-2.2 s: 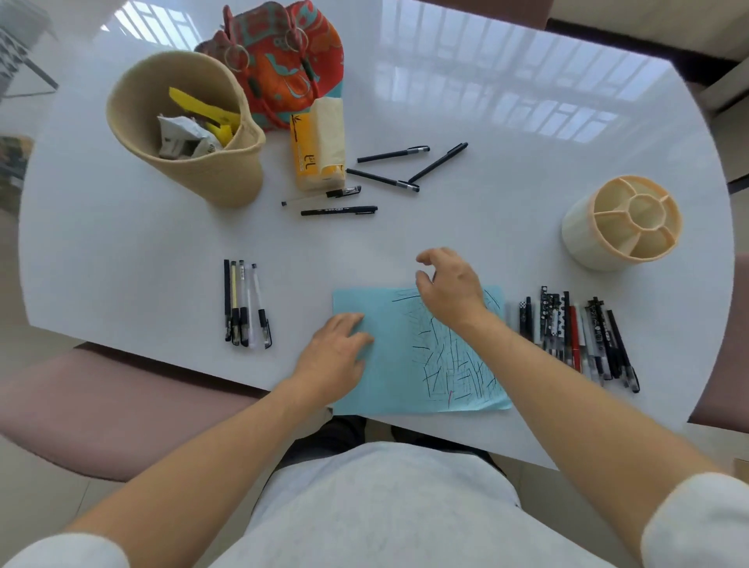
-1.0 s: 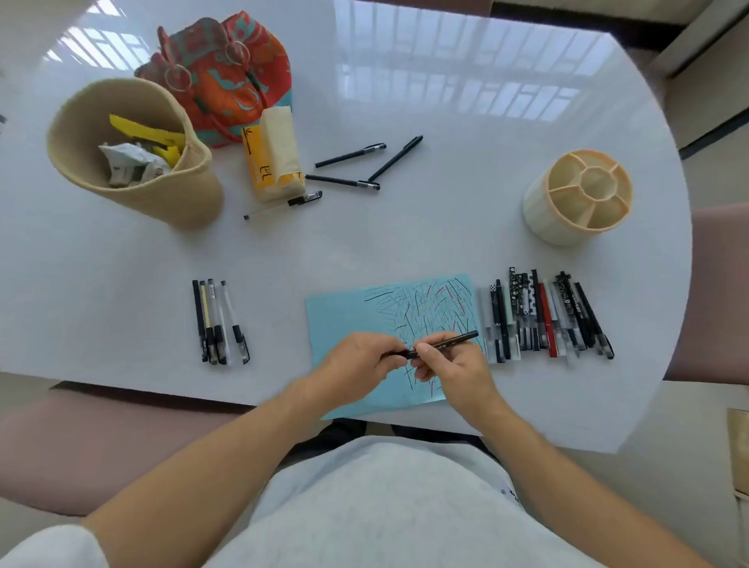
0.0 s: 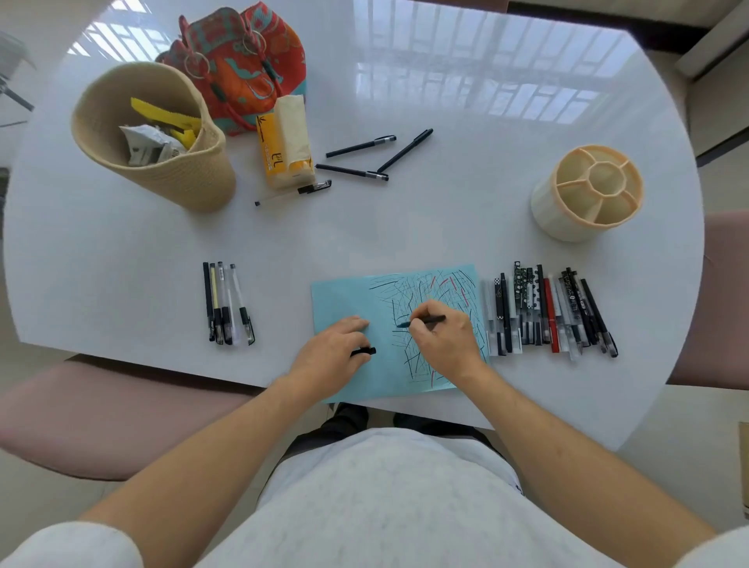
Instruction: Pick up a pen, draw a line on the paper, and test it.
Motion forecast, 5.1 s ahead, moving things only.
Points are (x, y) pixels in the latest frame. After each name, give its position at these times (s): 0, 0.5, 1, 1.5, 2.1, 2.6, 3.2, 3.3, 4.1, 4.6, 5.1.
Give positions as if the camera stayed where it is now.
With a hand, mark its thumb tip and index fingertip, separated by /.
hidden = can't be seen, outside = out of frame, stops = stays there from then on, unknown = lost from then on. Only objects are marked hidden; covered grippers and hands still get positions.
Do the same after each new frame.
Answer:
black marker pen: (421, 322) (432, 324) (430, 329) (487, 306) hidden hidden hidden hidden hidden hidden hidden
clear pen with black grip: (294, 193) (294, 193) (294, 193) (294, 193) (294, 193) (287, 184) (399, 250) (414, 266) (433, 300) stops
left hand: (367, 351)/(368, 348) (380, 340)/(383, 334) (394, 337)/(397, 335) (392, 329)/(393, 310) (335, 325)/(343, 309) (321, 334)/(333, 321) (358, 287)/(360, 269) (378, 292)/(382, 284) (401, 306)/(389, 313) (401, 315)/(397, 325) (399, 312)/(393, 325)
right hand: (416, 321)/(412, 323) (427, 325)/(422, 324) (417, 328)/(415, 332) (478, 302)/(477, 309) (427, 248)/(429, 238) (324, 197)/(310, 192) (387, 258)/(383, 265) (398, 275)/(389, 284) (419, 300)/(409, 312) stops

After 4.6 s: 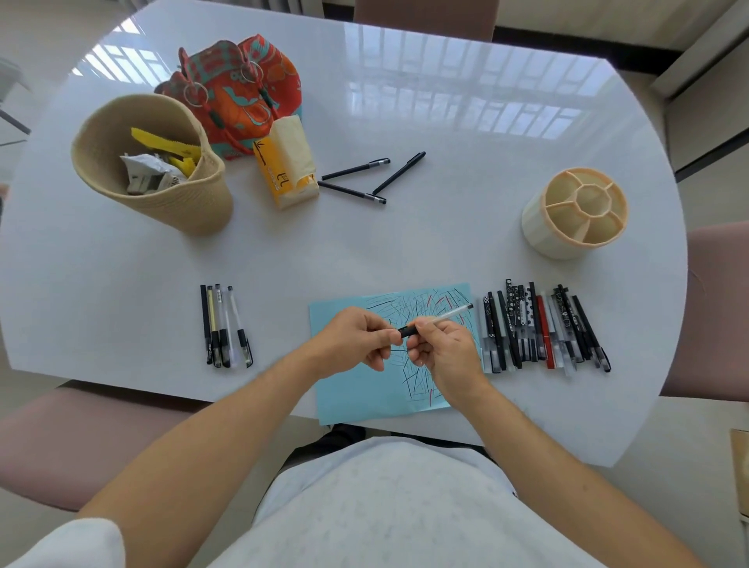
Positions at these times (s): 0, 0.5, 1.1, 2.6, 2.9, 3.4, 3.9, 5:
clear pen with black grip: (433, 321) (433, 320) (513, 302) (430, 333) (423, 329) (372, 317) (346, 296) (259, 298)
left hand: (399, 336)/(395, 345) (397, 333)/(392, 346) (333, 335)/(328, 343) (380, 355)/(387, 348) (376, 356)/(382, 349) (343, 344)/(350, 341) (320, 329)/(326, 324) (260, 323)/(259, 332)
right hand: (417, 320)/(403, 332) (419, 320)/(407, 331) (492, 302)/(482, 310) (416, 335)/(414, 337) (412, 331)/(409, 333) (366, 321)/(364, 326) (341, 302)/(338, 310) (361, 198)/(358, 184)

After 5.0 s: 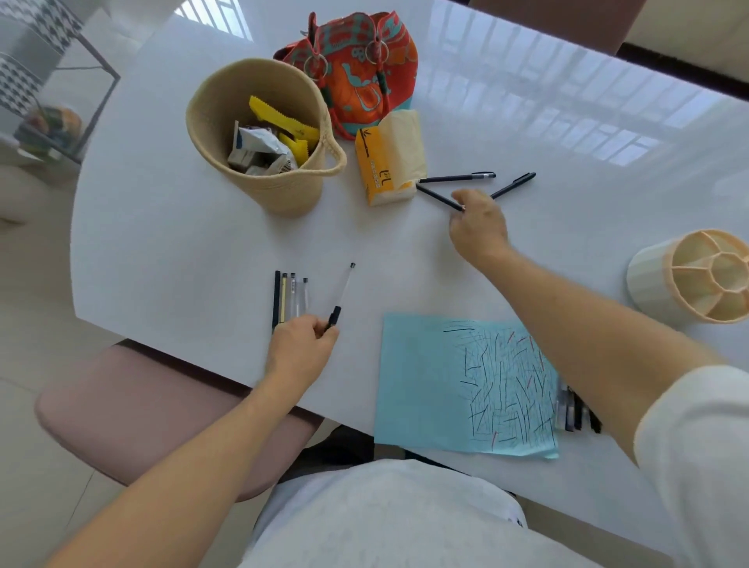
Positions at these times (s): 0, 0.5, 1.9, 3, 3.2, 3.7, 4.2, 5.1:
clear pen with black grip: (339, 301) (309, 310) (316, 321) stops
black pen with clear cap: (449, 203) (480, 265) (495, 374) (516, 385) (495, 383) (510, 389) (490, 396) (497, 396)
left hand: (333, 326)/(329, 335) (343, 342)/(324, 360) (435, 379)/(433, 376) (447, 386)/(445, 380) (442, 390)/(440, 386) (442, 389)/(440, 385) (439, 391)/(436, 388) (458, 396)/(458, 393)
right hand: (461, 213)/(458, 196) (474, 277)/(469, 276) (487, 376)/(479, 370) (508, 383)/(507, 382) (486, 385)/(481, 383) (501, 386)/(497, 386) (483, 399)/(479, 396) (496, 398)/(492, 398)

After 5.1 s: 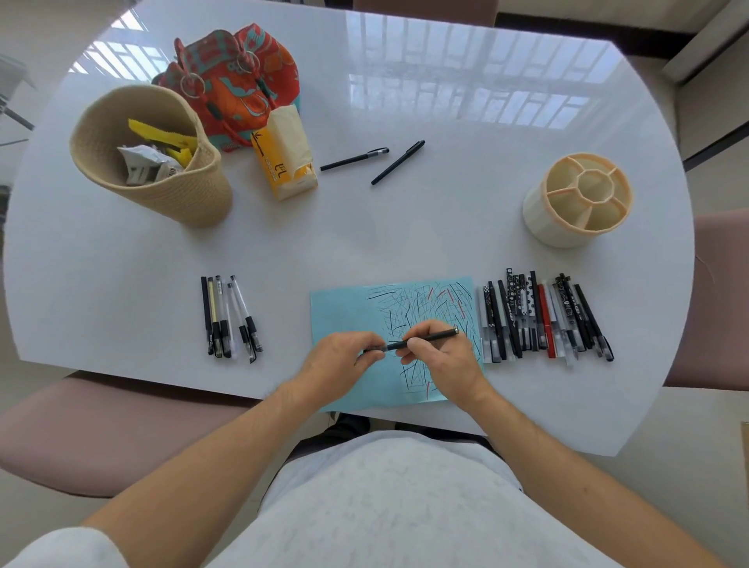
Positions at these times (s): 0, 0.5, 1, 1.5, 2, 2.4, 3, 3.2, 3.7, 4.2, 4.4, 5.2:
black pen with clear cap: (414, 341) (444, 314) (493, 311) hidden hidden hidden hidden hidden hidden hidden hidden hidden
solid black pen: (398, 162) (398, 162) (398, 162) (395, 162) (410, 235) (427, 319) (409, 303) (401, 303) (420, 312) (415, 324) (422, 321) (493, 318)
left hand: (379, 349)/(381, 348) (411, 337)/(411, 337) (351, 341)/(356, 326) (340, 341)/(350, 329) (357, 318)/(363, 307) (398, 339)/(396, 353) (362, 347)/(360, 345) (362, 351)/(359, 350) (365, 340)/(362, 339) (383, 339)/(379, 346) (392, 338)/(386, 348) (353, 343)/(357, 328)
right hand: (412, 342)/(407, 342) (435, 312)/(430, 324) (485, 296)/(492, 286) (410, 182)/(393, 158) (408, 246)/(406, 239) (418, 316)/(415, 327) (404, 305)/(398, 300) (395, 306)/(387, 302) (418, 311)/(416, 312) (409, 322)/(408, 328) (415, 319)/(414, 324) (481, 317)/(491, 305)

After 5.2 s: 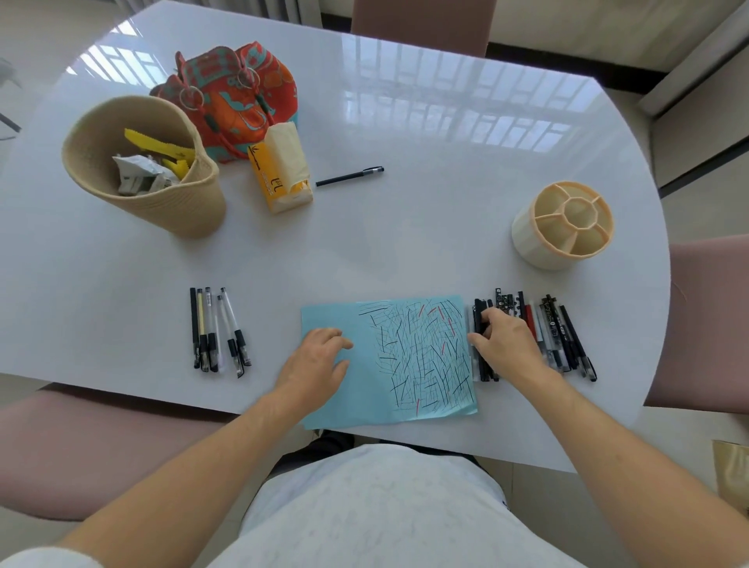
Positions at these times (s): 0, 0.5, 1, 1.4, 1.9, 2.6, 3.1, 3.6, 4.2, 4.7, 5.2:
black pen with clear cap: (350, 177) (350, 177) (347, 195) (401, 262) (429, 334) (405, 315) (410, 318) (405, 318) (413, 323) (414, 323) (421, 328)
left hand: (344, 359)/(348, 344) (336, 363)/(344, 352) (327, 359)/(340, 351) (350, 338)/(354, 324) (391, 350)/(390, 356) (351, 368)/(350, 369) stops
right hand: (470, 335)/(480, 324) (392, 240)/(390, 224) (372, 201)/(358, 190) (393, 272)/(391, 271) (423, 330)/(416, 340) (397, 318)/(390, 316) (403, 320)/(396, 322) (400, 322)/(393, 323) (401, 323)/(400, 329) (401, 322)/(399, 327) (409, 327)/(405, 329)

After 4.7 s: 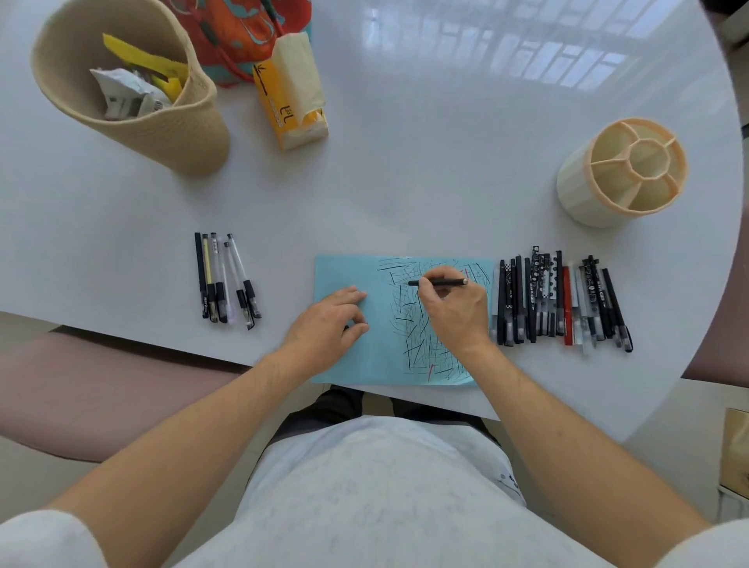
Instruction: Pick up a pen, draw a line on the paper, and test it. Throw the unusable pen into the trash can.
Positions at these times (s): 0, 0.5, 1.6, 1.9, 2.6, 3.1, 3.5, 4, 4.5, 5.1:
black pen with clear cap: (438, 282) (445, 287) (430, 302) (447, 302) (450, 301) (420, 282) (206, 278) (204, 274) hidden hidden
bunch of black and clear pens: (218, 279) (218, 279) (218, 279) (218, 279) (218, 279) (218, 279) (218, 279) (223, 279) (231, 263) (263, 325)
left hand: (364, 324)/(364, 326) (364, 323)/(364, 324) (364, 323)/(365, 325) (378, 319)/(378, 318) (416, 319)/(412, 324) (397, 299)/(392, 306) (220, 306)/(208, 302) (218, 279)/(177, 275) (253, 287)/(221, 261) (271, 323)/(267, 310)
right hand: (423, 280)/(421, 285) (432, 286)/(427, 288) (416, 305)/(411, 301) (431, 304)/(432, 304) (433, 305)/(431, 308) (418, 286)/(417, 293) (439, 302)/(435, 301) (411, 302)/(407, 300) (410, 323)/(406, 319) (441, 351)/(436, 350)

